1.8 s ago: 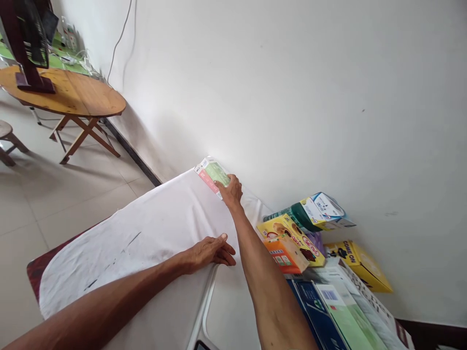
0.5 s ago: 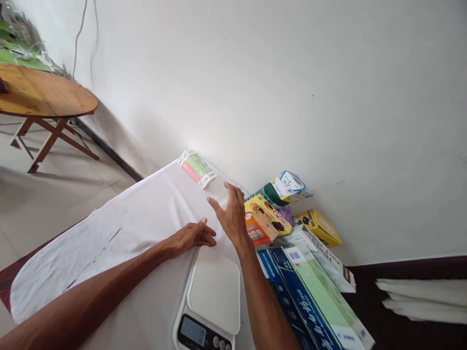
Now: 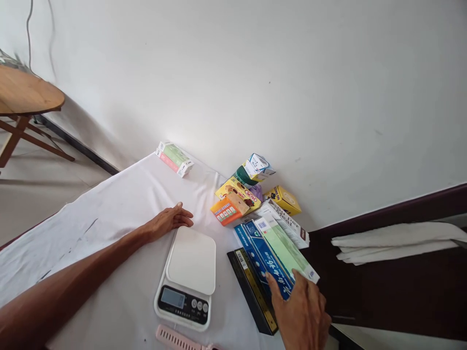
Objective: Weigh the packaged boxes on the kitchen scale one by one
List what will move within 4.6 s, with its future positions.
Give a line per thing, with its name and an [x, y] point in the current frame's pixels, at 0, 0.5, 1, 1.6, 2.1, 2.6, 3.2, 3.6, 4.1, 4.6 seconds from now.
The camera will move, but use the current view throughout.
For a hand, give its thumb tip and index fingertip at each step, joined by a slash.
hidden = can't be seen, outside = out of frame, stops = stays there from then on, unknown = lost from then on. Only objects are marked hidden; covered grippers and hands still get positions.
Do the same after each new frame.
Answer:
black and gold box: [252, 290] [247, 280] [194, 262] [197, 263] [182, 150] [175, 147] [183, 148] stops
long light green and white box: [286, 250] [286, 250] [286, 250] [286, 250] [286, 250] [286, 250] [286, 250] [281, 244] [236, 252] [203, 264]
right hand: [270, 274]/[287, 268] [247, 289]/[259, 280] [200, 277]/[207, 254] [213, 278]/[214, 257] [187, 156]/[192, 154] [176, 156]/[187, 148] [258, 262]/[275, 251] [284, 250]/[295, 248] [241, 267]/[252, 250] [210, 282]/[216, 252]

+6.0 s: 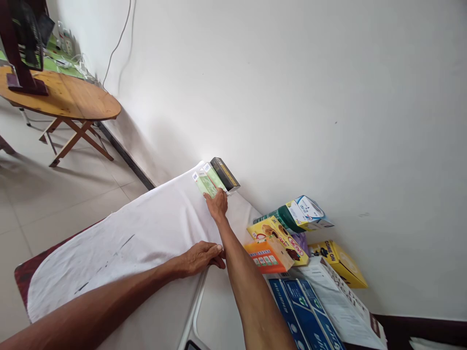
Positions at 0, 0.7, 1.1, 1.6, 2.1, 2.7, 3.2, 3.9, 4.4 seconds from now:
long light green and white box: [207, 186] [212, 194] stops
blue toothpaste box: [310, 316] [310, 316] [310, 316] outside [242, 344] [262, 316] [223, 187] [222, 192] [222, 192]
blue toothpaste box: [287, 316] [287, 316] [287, 316] [287, 316] [287, 316] [287, 316] [287, 316] [287, 316] [300, 330]
right hand: [206, 193]/[214, 189] [214, 202]/[223, 195] [317, 317]/[339, 311] outside outside/[259, 331] [265, 335]/[277, 309] [225, 196]/[235, 194] [265, 276]/[277, 265] outside/[316, 347]

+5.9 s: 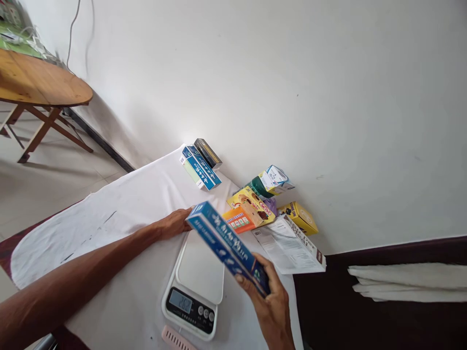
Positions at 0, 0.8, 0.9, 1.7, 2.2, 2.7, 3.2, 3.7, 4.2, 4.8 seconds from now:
blue toothpaste box: [228, 248] [205, 156] stops
orange carton: [242, 217] [242, 217] [242, 217] [242, 217] [255, 236] [220, 258] [221, 254] [178, 173] [178, 168] [178, 168]
left hand: [199, 207]/[203, 221] [199, 204]/[204, 221] [200, 204]/[205, 221] [203, 210]/[206, 223] [202, 209]/[206, 223] [201, 208]/[206, 224] [200, 211]/[204, 226] [211, 232]/[210, 242] [210, 237]/[211, 241] [212, 239]/[213, 244]
right hand: [237, 268]/[248, 251] [207, 166]/[220, 162] [209, 169]/[222, 163] [241, 218]/[255, 210] [252, 241]/[273, 233] [220, 269]/[238, 249] [225, 260]/[239, 238] [176, 171]/[190, 165] [176, 178]/[195, 164] [293, 244]/[326, 248]

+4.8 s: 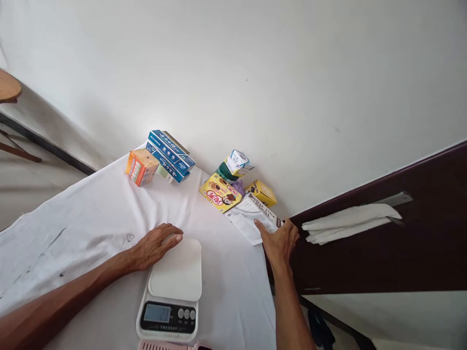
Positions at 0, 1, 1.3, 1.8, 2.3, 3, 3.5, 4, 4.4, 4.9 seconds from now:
white Super Meal box: [254, 218] [258, 233] [244, 261] [215, 278] [226, 224] [193, 195] [174, 179] stops
yellow chocolate snack box: [220, 193] [220, 193] [220, 193] [220, 193] [220, 193] [220, 193] [220, 191] [220, 197] [219, 265] [211, 271]
left hand: [181, 234]/[185, 238] [182, 233]/[185, 237] [178, 226]/[185, 233] [168, 216]/[185, 228] [172, 220]/[185, 236] [176, 224]/[184, 241] [176, 224]/[184, 240] [176, 225]/[183, 240] [174, 220]/[183, 236] [172, 221]/[181, 239]
right hand: [257, 219]/[282, 216] [263, 249]/[275, 245] [256, 282]/[271, 257] [234, 317]/[249, 265] [245, 246]/[258, 226] unknown

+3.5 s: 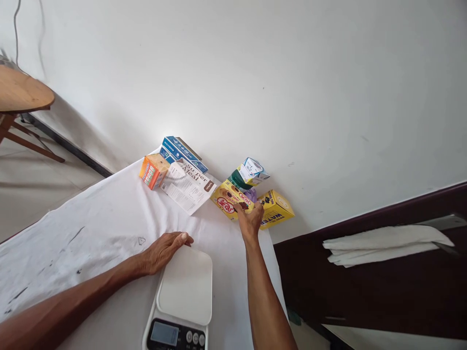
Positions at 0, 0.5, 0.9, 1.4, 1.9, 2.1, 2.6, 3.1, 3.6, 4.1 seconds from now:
yellow chocolate snack box: [232, 199] [232, 206] [230, 278] [222, 283] [150, 184] stops
white and blue soap box: [255, 169] [255, 169] [255, 169] [255, 169] [255, 169] [255, 169] [255, 169] [256, 168] [229, 250] [193, 288]
left hand: [188, 231]/[194, 248] [187, 231]/[194, 247] [186, 226]/[194, 244] [184, 227]/[192, 246] [192, 245]/[195, 252] [192, 246]/[196, 254] [192, 243]/[196, 251] [192, 242]/[197, 250] [187, 232]/[194, 244] [186, 229]/[193, 243]
right hand: [237, 202]/[256, 196] [236, 212]/[244, 213] [249, 298]/[253, 278] [247, 311]/[252, 280] [160, 194]/[169, 186] [154, 185]/[163, 181] [230, 170]/[251, 161] [252, 172]/[266, 170] [234, 260]/[240, 237] [197, 307]/[209, 265]

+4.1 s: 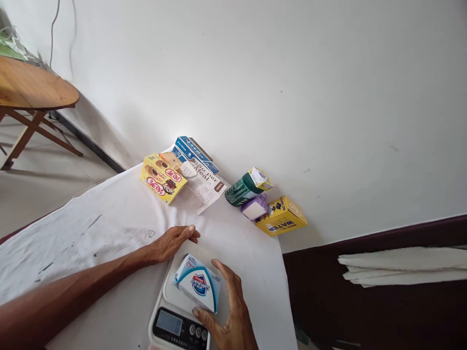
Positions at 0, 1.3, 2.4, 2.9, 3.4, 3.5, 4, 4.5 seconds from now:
white and blue soap box: [198, 283] [209, 170] stops
yellow and white soap box: [260, 178] [260, 178] [265, 204] [195, 281] [195, 279] [201, 265] [172, 165] [175, 165]
right hand: [202, 302]/[216, 263] [203, 174]/[217, 165] [262, 207]/[272, 201] [201, 296]/[209, 266] [202, 288]/[207, 261] [203, 274]/[209, 249] [169, 170]/[180, 161] [170, 171]/[185, 158]

